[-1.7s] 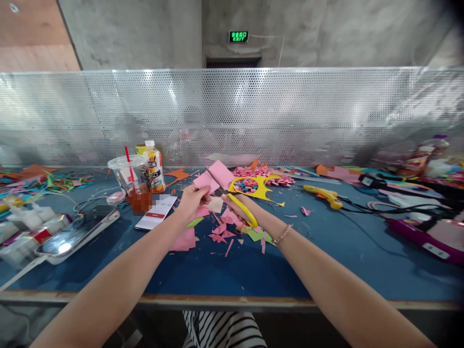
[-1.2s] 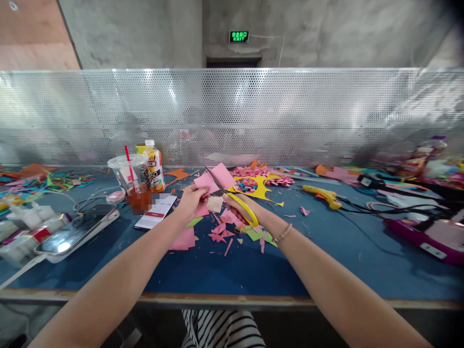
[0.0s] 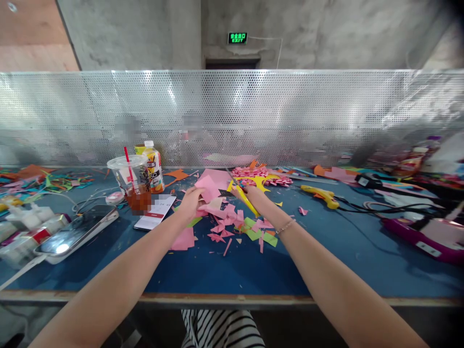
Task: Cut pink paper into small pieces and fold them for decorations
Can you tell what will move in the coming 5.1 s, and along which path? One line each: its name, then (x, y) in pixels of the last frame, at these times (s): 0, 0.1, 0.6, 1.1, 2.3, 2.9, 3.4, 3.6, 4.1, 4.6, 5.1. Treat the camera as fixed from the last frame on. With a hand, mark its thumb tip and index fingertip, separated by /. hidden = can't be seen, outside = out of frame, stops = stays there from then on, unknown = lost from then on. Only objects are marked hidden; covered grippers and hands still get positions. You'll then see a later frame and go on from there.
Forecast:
yellow-handled scissors: (241, 194) (242, 204) (243, 220) stops
small pink paper square: (208, 189) (210, 192) (217, 200) (215, 192) (222, 197) (219, 199) (215, 197) (215, 197) (216, 196) (216, 197) (221, 198)
left hand: (208, 190)/(205, 191) (210, 192)/(207, 193) (217, 197)/(214, 194) (215, 193)/(212, 192) (219, 196)/(214, 195) (214, 191)/(213, 192) (213, 189)/(211, 190) (212, 189)/(210, 189) (214, 189)/(212, 189) (218, 193)/(217, 192) (220, 198)/(220, 193)
right hand: (230, 193)/(241, 198) (234, 203)/(244, 204) (229, 201)/(220, 197) (224, 196)/(227, 186) (226, 194)/(226, 186) (225, 194)/(218, 190) (224, 198)/(211, 194) (225, 199)/(211, 194) (223, 202)/(210, 197) (219, 198)/(217, 193) (220, 197)/(224, 201)

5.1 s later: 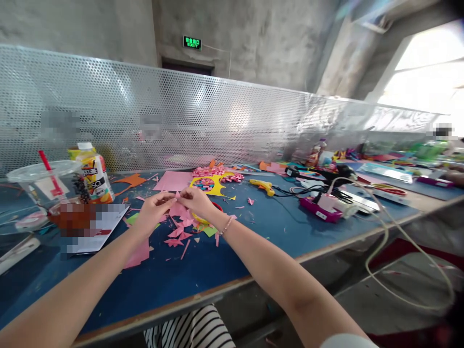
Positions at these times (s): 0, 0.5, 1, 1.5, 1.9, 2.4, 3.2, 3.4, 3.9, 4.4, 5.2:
right hand: (176, 198)/(181, 202) (177, 194)/(185, 196) (178, 194)/(184, 196) (181, 190)/(184, 192) (181, 190)/(184, 191) (182, 189)/(185, 191) (182, 190)/(186, 193) (182, 191)/(185, 193) (177, 195)/(183, 200) (176, 200)/(181, 201) (186, 192)/(180, 193)

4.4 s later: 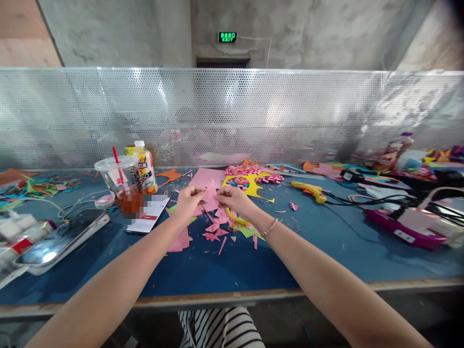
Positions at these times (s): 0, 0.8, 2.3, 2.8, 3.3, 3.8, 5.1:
yellow-handled scissors: (237, 218) (237, 218) (232, 205) (233, 182) (227, 187) (222, 192) (226, 189)
small pink paper square: (211, 195) (213, 193) (200, 183) (204, 183) (211, 187) (210, 193) (211, 195)
right hand: (214, 197)/(217, 199) (223, 190)/(217, 191) (234, 211)/(237, 203) (220, 186)/(228, 180) (215, 192)/(223, 183) stops

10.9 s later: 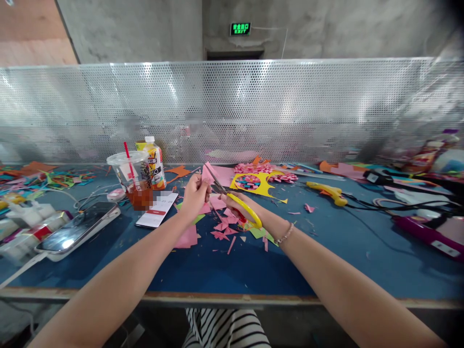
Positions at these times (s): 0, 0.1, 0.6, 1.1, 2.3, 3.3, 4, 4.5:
small pink paper square: (207, 175) (207, 175) (207, 174) (207, 175) (207, 176) (210, 181) (211, 184) (213, 186)
left hand: (209, 178)/(206, 183) (209, 177)/(206, 183) (209, 177)/(206, 184) (210, 178)/(205, 184) (207, 178)/(206, 187) (211, 184)/(210, 191) (214, 185)/(211, 193) (216, 185)/(213, 194)

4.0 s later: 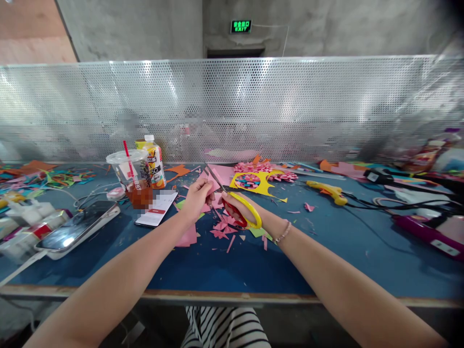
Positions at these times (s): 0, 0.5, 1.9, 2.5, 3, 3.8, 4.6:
yellow-handled scissors: (231, 195) hidden (242, 216) stops
small pink paper square: (211, 183) (213, 184) (223, 191) stops
left hand: (214, 184)/(211, 192) (216, 184)/(213, 193) (222, 187)/(222, 191) (220, 195)/(221, 190) (222, 198)/(224, 191) (220, 191)/(218, 186) (223, 189)/(220, 187)

